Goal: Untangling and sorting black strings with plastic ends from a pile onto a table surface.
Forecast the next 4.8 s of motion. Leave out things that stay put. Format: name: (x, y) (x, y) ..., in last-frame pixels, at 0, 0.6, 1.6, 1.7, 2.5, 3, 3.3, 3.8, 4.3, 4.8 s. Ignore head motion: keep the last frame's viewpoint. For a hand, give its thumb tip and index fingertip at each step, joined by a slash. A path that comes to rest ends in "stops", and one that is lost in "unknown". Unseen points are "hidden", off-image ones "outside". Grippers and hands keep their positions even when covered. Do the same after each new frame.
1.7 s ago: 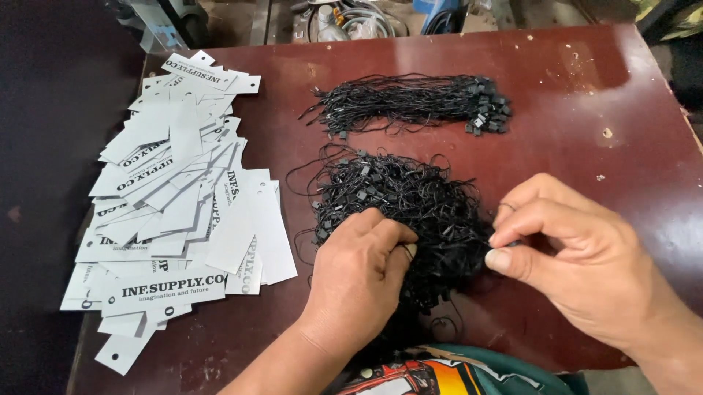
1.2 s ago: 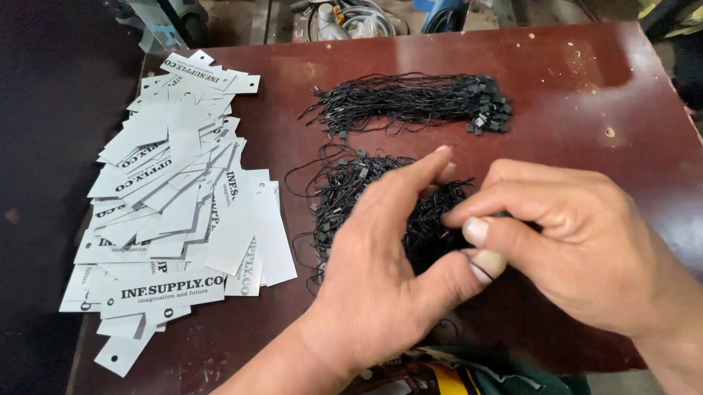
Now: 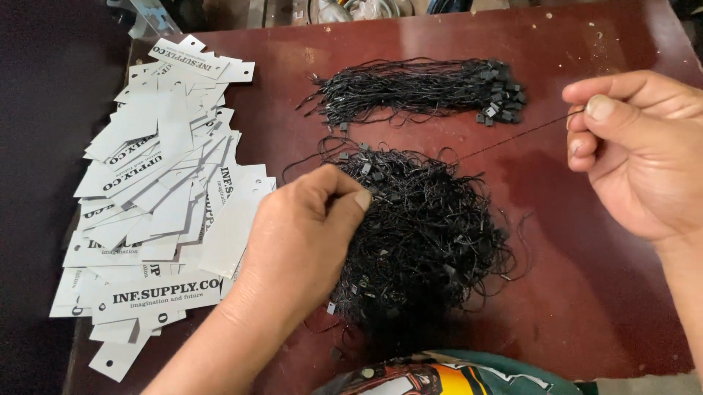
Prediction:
black string with plastic ends: (475, 153) (436, 96) (424, 78) (424, 78) hidden hidden hidden hidden hidden hidden
black string with plastic ends: hidden hidden hidden hidden hidden hidden (444, 287) (449, 284) (472, 258) (542, 191)
left hand: (363, 198)/(362, 216) (338, 113)/(327, 129) (336, 85)/(330, 95) (334, 85)/(327, 95) (402, 236)/(408, 229) (401, 235)/(407, 232) (403, 237)/(409, 232) (403, 239)/(410, 230) (405, 239)/(407, 229) (488, 245)/(490, 251)
right hand: (586, 107)/(577, 96) (540, 78)/(545, 68) (516, 75)/(511, 73) (518, 75)/(511, 70) (456, 274)/(450, 260) (448, 279)/(439, 278) (458, 272)/(446, 279) (452, 280)/(457, 284) (503, 258)/(506, 248) (628, 145)/(614, 122)

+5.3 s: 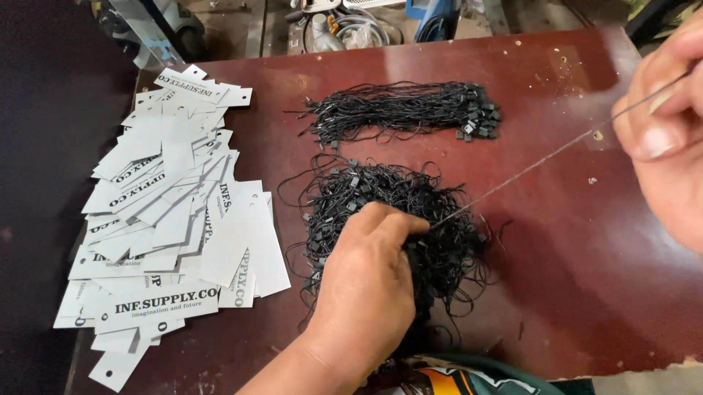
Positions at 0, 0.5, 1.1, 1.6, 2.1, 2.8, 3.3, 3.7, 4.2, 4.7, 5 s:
black string with plastic ends: (544, 160) (488, 172) (421, 84) (420, 91) (415, 101) (409, 103) hidden hidden hidden hidden hidden
left hand: (402, 250)/(425, 224) (393, 243)/(409, 253) (328, 100)/(331, 122) (335, 99)/(337, 109) (332, 106)/(333, 115) (326, 118)/(329, 121) (339, 163)/(340, 149) (390, 254)/(393, 247) (384, 231)/(387, 226) (466, 295)/(454, 228) (460, 278)/(462, 234)
right hand: (654, 106)/(644, 110) (585, 95)/(588, 80) (524, 63)/(531, 57) (504, 82)/(505, 76) (496, 92)/(492, 88) (493, 95)/(489, 92) (505, 198)/(500, 192) (426, 323)/(426, 309) (434, 292)/(432, 295) (457, 255)/(468, 269) (465, 242)/(458, 231)

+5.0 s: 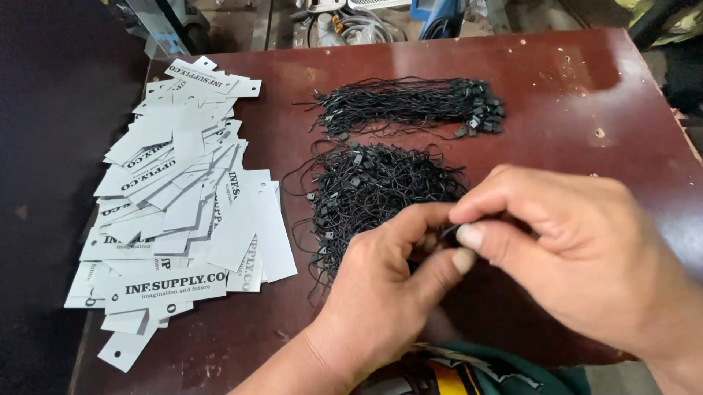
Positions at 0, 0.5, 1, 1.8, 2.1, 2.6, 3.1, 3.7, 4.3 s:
black string with plastic ends: (449, 232) (447, 150) (425, 204) (422, 90) (414, 97) (412, 100) hidden hidden hidden
black string with plastic ends: hidden hidden hidden hidden hidden hidden hidden (437, 266) (465, 200)
left hand: (468, 262)/(470, 220) (347, 185)/(359, 194) (375, 213)/(375, 220) (343, 96)/(342, 104) (335, 107)/(339, 112) (335, 113)/(337, 116) (376, 175)/(379, 177) (396, 211)/(398, 208) (431, 207)/(406, 166)
right hand: (473, 227)/(466, 217) (539, 121)/(538, 106) (478, 215)/(473, 215) (499, 86)/(499, 80) (495, 91)/(495, 87) (491, 92)/(487, 91) (434, 271)/(448, 265) (444, 271)/(439, 261) (482, 196)/(475, 191)

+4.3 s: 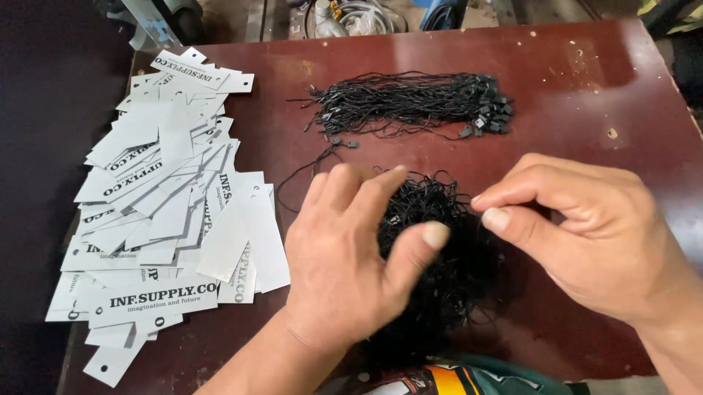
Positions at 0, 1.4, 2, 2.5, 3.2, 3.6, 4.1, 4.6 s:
black string with plastic ends: (470, 214) (529, 164) (484, 128) (440, 94) (410, 93) (423, 81) (426, 44) (416, 75)
left hand: (435, 228)/(407, 178) (421, 226)/(444, 243) (401, 164)/(412, 183) (344, 122)/(337, 136) (323, 104)/(311, 114) (397, 83)/(377, 92) (330, 32)/(325, 37) (335, 72)/(326, 79)
right hand: (488, 210)/(482, 205) (616, 97)/(625, 83) (561, 74)/(569, 74) (529, 68)/(531, 64) (497, 89)/(496, 84) (451, 104)/(449, 68) (518, 59)/(511, 62) (500, 66)/(496, 64)

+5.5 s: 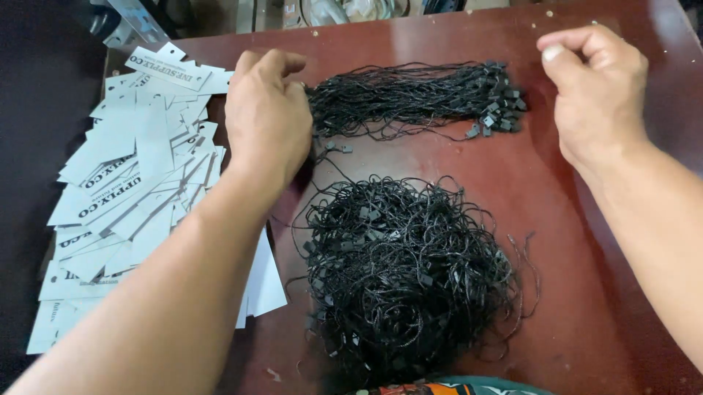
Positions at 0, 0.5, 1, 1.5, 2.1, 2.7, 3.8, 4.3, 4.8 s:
black string with plastic ends: hidden hidden hidden hidden (500, 269) (513, 253) hidden (576, 189) (546, 179)
left hand: (286, 88)/(304, 73) (402, 247)/(388, 244) (392, 247)/(384, 248) (389, 246)/(383, 251) (389, 245)/(383, 248) (409, 252)/(383, 216) (421, 255)/(445, 241) (472, 265)/(476, 272) (495, 244)/(424, 117)
right hand: (549, 52)/(541, 46) (448, 304)/(462, 291) (499, 260)/(488, 247) (513, 270)/(511, 266) (512, 270)/(519, 270) (537, 258)/(531, 254) unknown

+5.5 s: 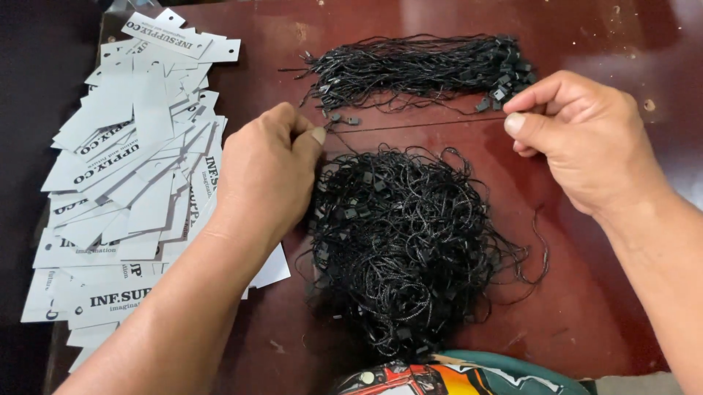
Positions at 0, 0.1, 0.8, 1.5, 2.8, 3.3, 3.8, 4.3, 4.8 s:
black string with plastic ends: (415, 125) (414, 119) (425, 45) hidden hidden hidden hidden hidden hidden
black string with plastic ends: hidden hidden hidden hidden (534, 216) (517, 229) (643, 183) (514, 221) (544, 205)
left hand: (314, 130)/(309, 151) (311, 130)/(307, 145) (322, 51)/(325, 58) (376, 140)/(378, 116) (403, 203)/(404, 182) (402, 204)/(401, 185) (403, 201)/(402, 182) (469, 211)/(441, 147) (444, 219)/(459, 212)
right hand: (508, 120)/(511, 111) (511, 112)/(515, 102) (527, 37)/(544, 48) (534, 164)/(524, 154) (571, 224)/(551, 204) (551, 216)/(536, 215) outside (547, 209)/(519, 208) (579, 179)/(572, 163)

